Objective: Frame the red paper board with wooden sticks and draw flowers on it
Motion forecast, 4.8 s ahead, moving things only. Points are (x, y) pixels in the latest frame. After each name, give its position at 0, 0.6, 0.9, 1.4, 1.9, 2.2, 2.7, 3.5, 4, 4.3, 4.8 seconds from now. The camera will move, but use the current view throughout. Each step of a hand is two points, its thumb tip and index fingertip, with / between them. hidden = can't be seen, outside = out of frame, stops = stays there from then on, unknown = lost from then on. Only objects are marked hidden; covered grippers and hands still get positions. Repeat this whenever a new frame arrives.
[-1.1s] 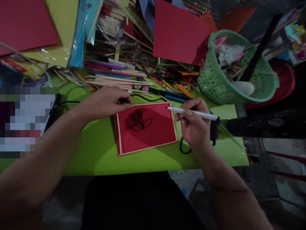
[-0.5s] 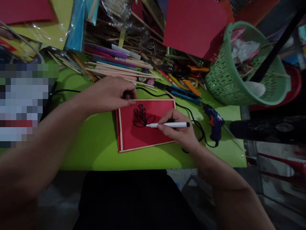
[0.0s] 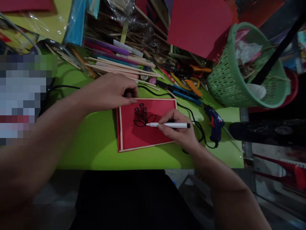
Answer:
white marker pen with black tip: (168, 125) (171, 123) (170, 123) (170, 124) (170, 124) (169, 125) (199, 113) (199, 113) (205, 106) (207, 103) (185, 110)
left hand: (133, 101)/(134, 100) (133, 101)/(134, 100) (134, 101)/(134, 100) (134, 101)/(133, 100) (134, 101)/(134, 99) (135, 101)/(134, 99) (130, 100)/(128, 100) (103, 100)/(104, 95) (98, 79)/(99, 77) (124, 96)/(122, 94) (124, 100)/(122, 98)
right hand: (157, 126)/(162, 125) (160, 123)/(165, 122) (159, 124)/(164, 123) (159, 124)/(164, 124) (159, 124)/(164, 123) (158, 125)/(163, 124) (199, 108)/(192, 107) (195, 109)/(191, 107) (202, 101)/(197, 101) (198, 100)/(199, 100) (174, 109)/(177, 109)

